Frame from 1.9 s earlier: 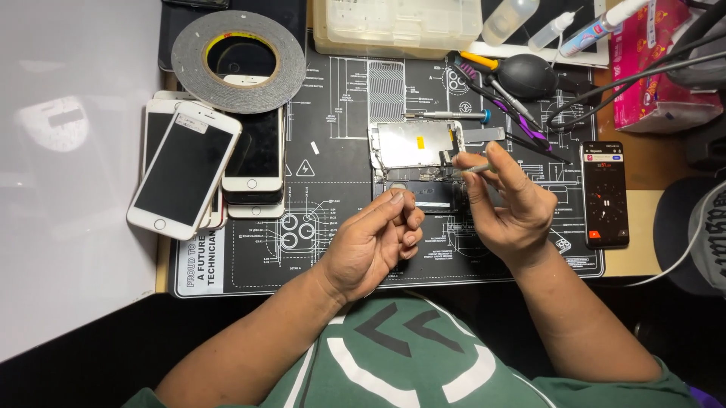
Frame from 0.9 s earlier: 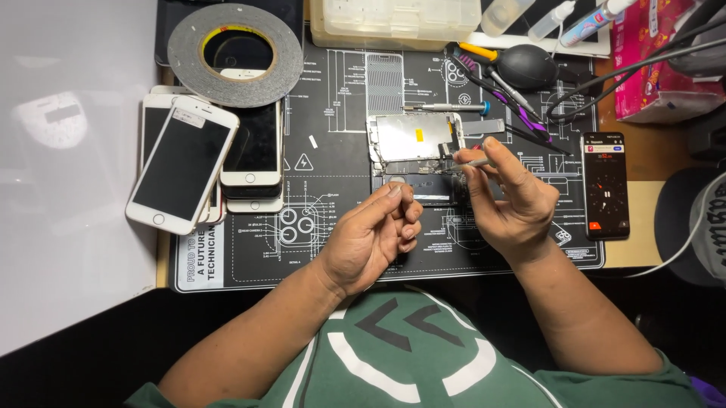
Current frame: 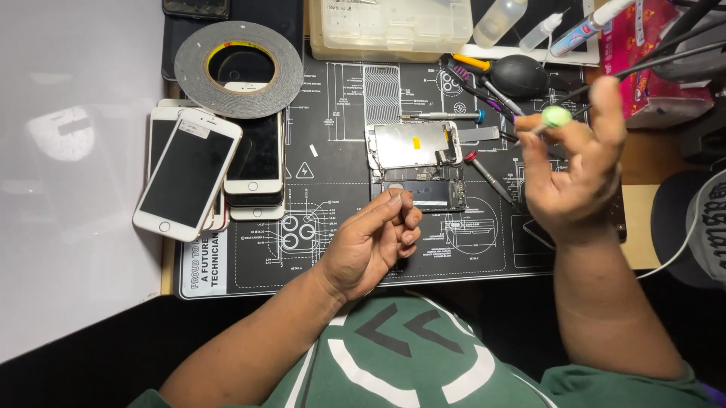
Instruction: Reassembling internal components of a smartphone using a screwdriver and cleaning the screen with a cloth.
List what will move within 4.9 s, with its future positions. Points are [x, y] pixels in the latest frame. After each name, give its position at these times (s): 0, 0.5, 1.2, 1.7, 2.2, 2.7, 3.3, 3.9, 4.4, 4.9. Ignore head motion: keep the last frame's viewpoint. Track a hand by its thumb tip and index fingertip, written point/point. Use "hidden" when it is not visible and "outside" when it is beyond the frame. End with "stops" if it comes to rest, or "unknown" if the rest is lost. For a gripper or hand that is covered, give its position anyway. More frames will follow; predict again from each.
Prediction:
white-fronted smartphone under repair: [415, 168] [419, 170] [419, 172] [423, 187] [429, 188] [426, 182] [425, 189] [428, 181] [420, 176] [421, 176]
green-capped screwdriver: [543, 125] [480, 102] [489, 107] [496, 111] stops
blue-capped screwdriver: [445, 116] [445, 116] [443, 104] [462, 103] stops
red-capped screwdriver: [490, 179] [490, 179] [490, 179] [490, 179] [508, 161] [504, 156] [496, 147] [479, 144] stops
left hand: [397, 203]/[406, 209] [407, 177]/[402, 146] [397, 172]/[388, 112] [398, 175]/[425, 158] [387, 188]/[428, 167] [390, 202]/[425, 175] [394, 219]/[421, 171] [382, 204]/[405, 150] [382, 156]/[397, 138] [380, 154]/[396, 141]
right hand: [527, 133]/[604, 90] [493, 118]/[492, 107] [475, 119]/[465, 108] [498, 136]/[489, 121] [514, 188]/[511, 178] [506, 179]/[498, 168] [494, 183]/[493, 155] [449, 208]/[440, 161] [475, 158]/[458, 124] [476, 156]/[462, 123]

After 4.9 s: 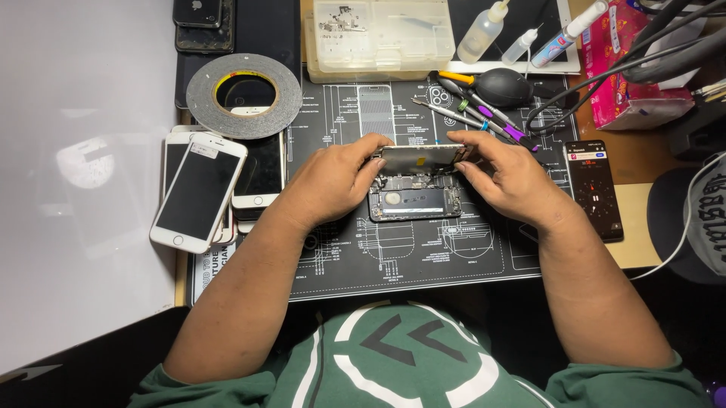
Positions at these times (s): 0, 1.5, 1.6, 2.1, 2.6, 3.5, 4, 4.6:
white-fronted smartphone under repair: [416, 184] [417, 195] [418, 195] [416, 195] [414, 201] [414, 201] [413, 202] [417, 217]
left hand: [375, 164]/[389, 151] [364, 224]/[386, 154] [363, 224]/[385, 151] [361, 216]/[384, 151] [361, 220]/[381, 155] [378, 229]/[378, 177] [381, 230]/[378, 174] [378, 227]/[394, 217]
right hand: [466, 162]/[450, 132] [451, 218]/[424, 195] [451, 218]/[424, 196] [448, 220]/[417, 199] [449, 224]/[421, 201] [443, 228]/[419, 207] [437, 230]/[416, 205] [473, 228]/[446, 187]

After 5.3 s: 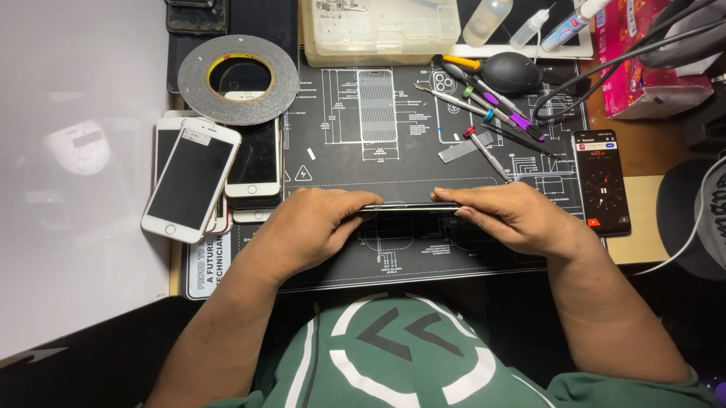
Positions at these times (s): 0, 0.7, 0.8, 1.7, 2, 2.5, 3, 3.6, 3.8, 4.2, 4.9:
white-fronted smartphone under repair: [408, 207] [408, 209] [407, 208] [427, 207] [403, 178] [397, 191] [402, 195] [413, 188] [418, 190] [421, 218] [413, 213]
left hand: [359, 219]/[382, 202] [363, 220]/[385, 200] [368, 219]/[385, 201] [408, 214]/[424, 195] [401, 191]/[410, 166] [390, 194]/[397, 176] [387, 201]/[398, 187] [370, 210]/[367, 203] [379, 201]/[385, 195] [422, 226]/[428, 210] [412, 219]/[418, 204]
right hand: [465, 208]/[438, 191] [455, 209]/[438, 203] [452, 207]/[437, 202] [428, 218]/[429, 194] [434, 182]/[430, 177] [434, 182]/[426, 173] [416, 193]/[408, 188] [469, 178]/[456, 175] [464, 192]/[449, 181] [399, 216]/[411, 193] [420, 205]/[410, 193]

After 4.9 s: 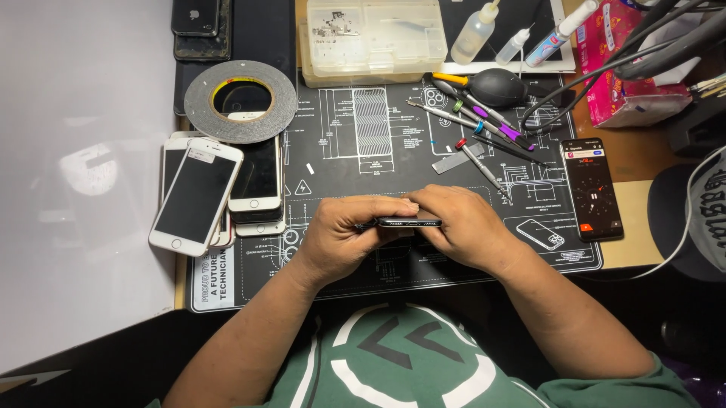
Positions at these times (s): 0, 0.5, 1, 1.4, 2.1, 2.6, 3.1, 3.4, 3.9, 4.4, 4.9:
white-fronted smartphone under repair: [408, 222] [408, 235] [402, 220] [401, 217] [373, 180] [361, 136] [366, 140] [356, 133] [365, 137] stops
black tweezers: [506, 148] [506, 148] [506, 148] [506, 148] [506, 148] [493, 137] [471, 164] [451, 95] [464, 113] [456, 127] [447, 120]
left hand: [406, 227]/[411, 213] [405, 248]/[413, 227] [402, 229]/[407, 211] [402, 224]/[404, 206] [381, 177]/[407, 122] [376, 134]/[389, 111] [380, 141]/[396, 116] [377, 127]/[384, 100] stops
right hand: [416, 215]/[406, 203] [413, 223]/[402, 205] [410, 208]/[401, 197] [409, 210]/[395, 203] [427, 206]/[426, 194] [505, 154]/[512, 155] [467, 162]/[448, 133] [428, 120]/[427, 112] [434, 116]/[436, 121] [416, 143]/[414, 134] [429, 138]/[418, 126]

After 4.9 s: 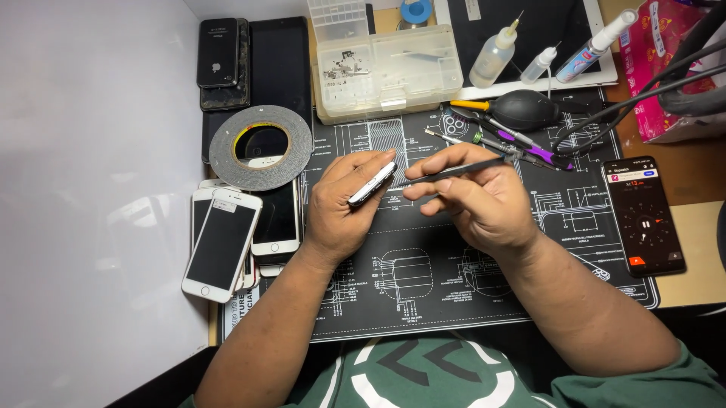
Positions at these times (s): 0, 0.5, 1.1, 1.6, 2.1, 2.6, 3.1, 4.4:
white-fronted smartphone under repair: [372, 185] [373, 186] [375, 187] [375, 188] [376, 190] [377, 190] [375, 190] [381, 200]
black tweezers: [456, 171] [463, 178] [457, 191] [452, 196] [449, 180] [445, 217] [446, 181] [500, 159]
left hand: [387, 178]/[395, 150] [388, 179]/[396, 151] [388, 182]/[398, 151] [389, 183]/[399, 152] [392, 186]/[400, 158] [391, 188]/[399, 157] [391, 188]/[399, 158] [391, 212]/[411, 167]
right hand: [441, 184]/[430, 170] [423, 190]/[427, 174] [420, 197]/[431, 180] [412, 195]/[425, 185] [411, 184]/[416, 179] [399, 199]/[406, 199] [414, 185]/[418, 182] [479, 158]/[482, 153]

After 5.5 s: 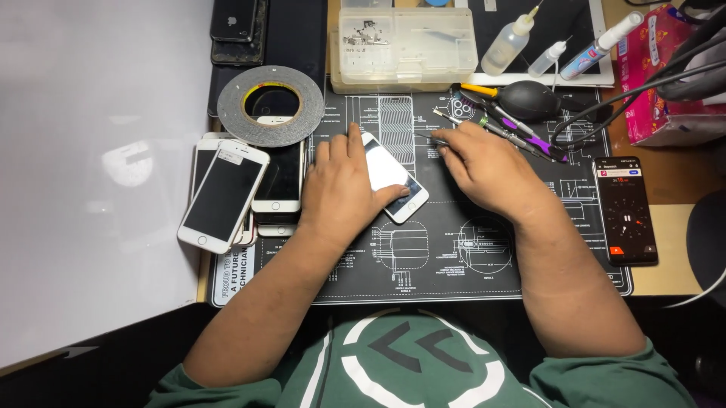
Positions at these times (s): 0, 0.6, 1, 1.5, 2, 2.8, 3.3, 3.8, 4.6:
white-fronted smartphone under repair: [388, 177] [399, 182] [400, 184] [398, 161] [395, 177] [405, 158] [404, 159] [401, 167] [410, 176]
black tweezers: [432, 138] [424, 145] [419, 149] stops
left hand: [405, 192]/[351, 125] [374, 135]/[394, 130] [380, 133]/[394, 127] [383, 140]/[380, 176] [396, 147]/[388, 124] [383, 135]/[396, 172] [378, 143]/[396, 149] [394, 151]/[386, 142] [409, 158]/[427, 158]
right hand: [445, 148]/[438, 135] [406, 195]/[407, 148] [410, 184]/[415, 184] [416, 160]/[416, 177] [423, 147]/[412, 204] [414, 156]/[419, 191] [419, 166]/[432, 200] [691, 122]/[693, 106] outside

